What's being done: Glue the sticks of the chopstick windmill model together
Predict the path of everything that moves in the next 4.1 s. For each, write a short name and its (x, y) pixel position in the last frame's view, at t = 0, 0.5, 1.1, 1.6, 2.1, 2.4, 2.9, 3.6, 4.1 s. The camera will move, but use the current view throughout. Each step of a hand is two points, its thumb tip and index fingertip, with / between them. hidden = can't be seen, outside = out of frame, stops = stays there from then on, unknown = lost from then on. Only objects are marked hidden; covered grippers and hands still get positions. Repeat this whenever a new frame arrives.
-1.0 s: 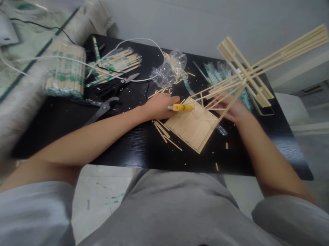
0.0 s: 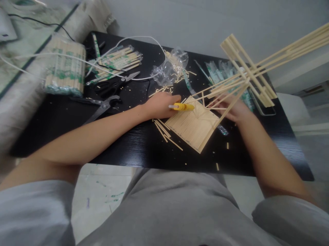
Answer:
yellow hot glue gun: (182, 107) (182, 107) (178, 108) (175, 107) (173, 106) (173, 106) (173, 106) (173, 105) (175, 106)
left hand: (174, 110)/(175, 107) (174, 109)/(175, 106) (172, 110)/(171, 107) (170, 109)/(169, 108) stops
right hand: (208, 95)/(216, 97) (208, 95)/(215, 97) (207, 95)/(212, 96) (207, 93)/(208, 96) stops

